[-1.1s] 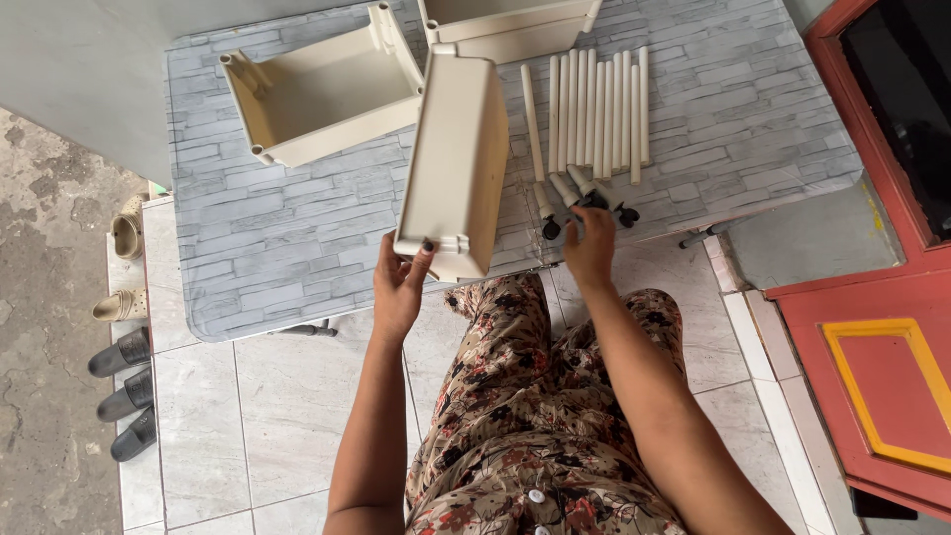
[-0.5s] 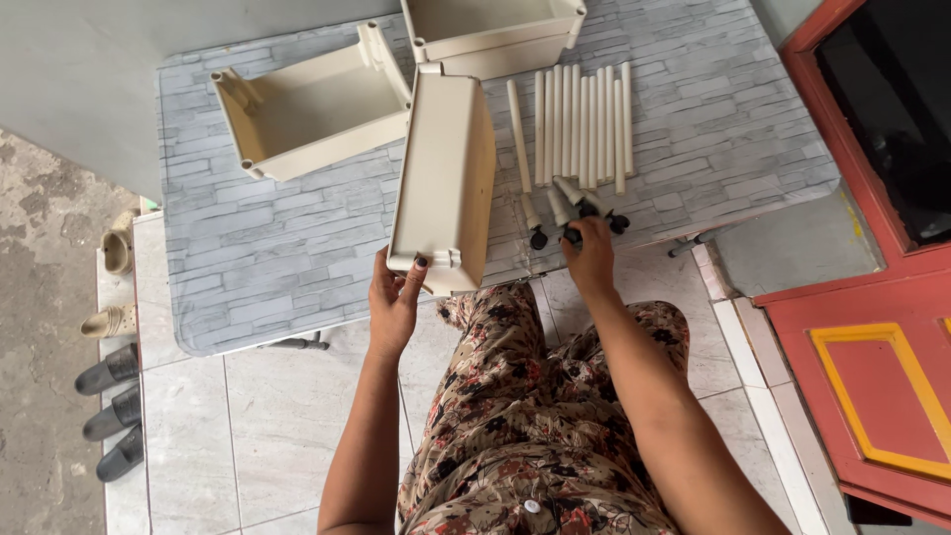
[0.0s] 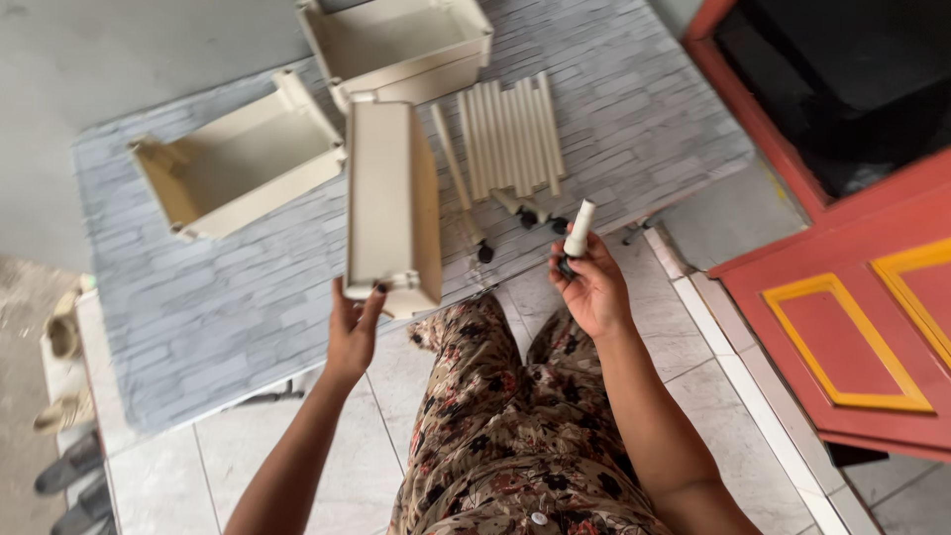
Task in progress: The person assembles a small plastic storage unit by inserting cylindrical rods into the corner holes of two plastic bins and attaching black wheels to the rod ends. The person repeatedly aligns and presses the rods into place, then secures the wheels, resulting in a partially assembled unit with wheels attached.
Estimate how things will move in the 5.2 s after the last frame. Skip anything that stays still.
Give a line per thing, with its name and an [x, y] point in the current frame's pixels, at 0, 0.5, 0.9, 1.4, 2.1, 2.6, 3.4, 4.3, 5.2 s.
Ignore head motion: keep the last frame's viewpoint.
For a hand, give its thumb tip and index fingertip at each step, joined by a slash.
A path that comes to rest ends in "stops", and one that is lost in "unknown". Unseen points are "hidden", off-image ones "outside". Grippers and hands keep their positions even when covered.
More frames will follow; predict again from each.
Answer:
black caster wheel with cream stem: [576, 238] [627, 260] [629, 263] [636, 264] [618, 274] [620, 269] [606, 282] [598, 297] [526, 251]
left hand: [380, 291]/[345, 271] [382, 299]/[368, 283] [396, 300]/[385, 286] [400, 299]/[382, 281] [419, 297]/[377, 287] [419, 297]/[374, 286] [416, 296]/[374, 283] [379, 302]/[365, 291] [379, 299]/[366, 287]
right hand: [573, 265]/[573, 232] [632, 273]/[614, 256] [647, 266]/[607, 262] [650, 269]/[623, 260] [635, 257]/[604, 250] [618, 260]/[604, 269] [627, 255]/[589, 260] [631, 245]/[572, 248] [520, 235]/[527, 214]

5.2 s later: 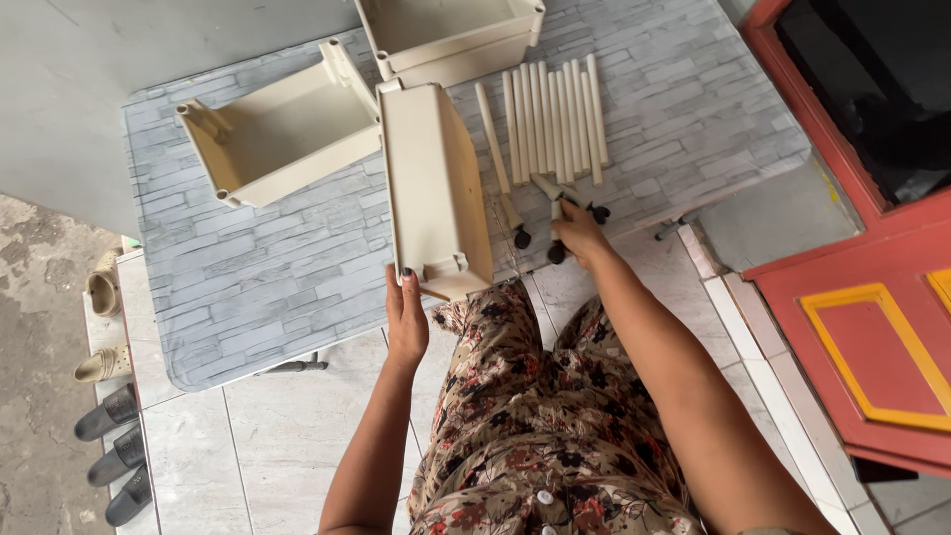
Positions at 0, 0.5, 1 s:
black caster wheel with cream stem: [557, 233] [522, 214] [522, 214]
black caster wheel with cream stem: [551, 192] [534, 185] [541, 209]
right hand: [551, 217]/[560, 195] [542, 196]/[539, 174] [545, 214]/[545, 190]

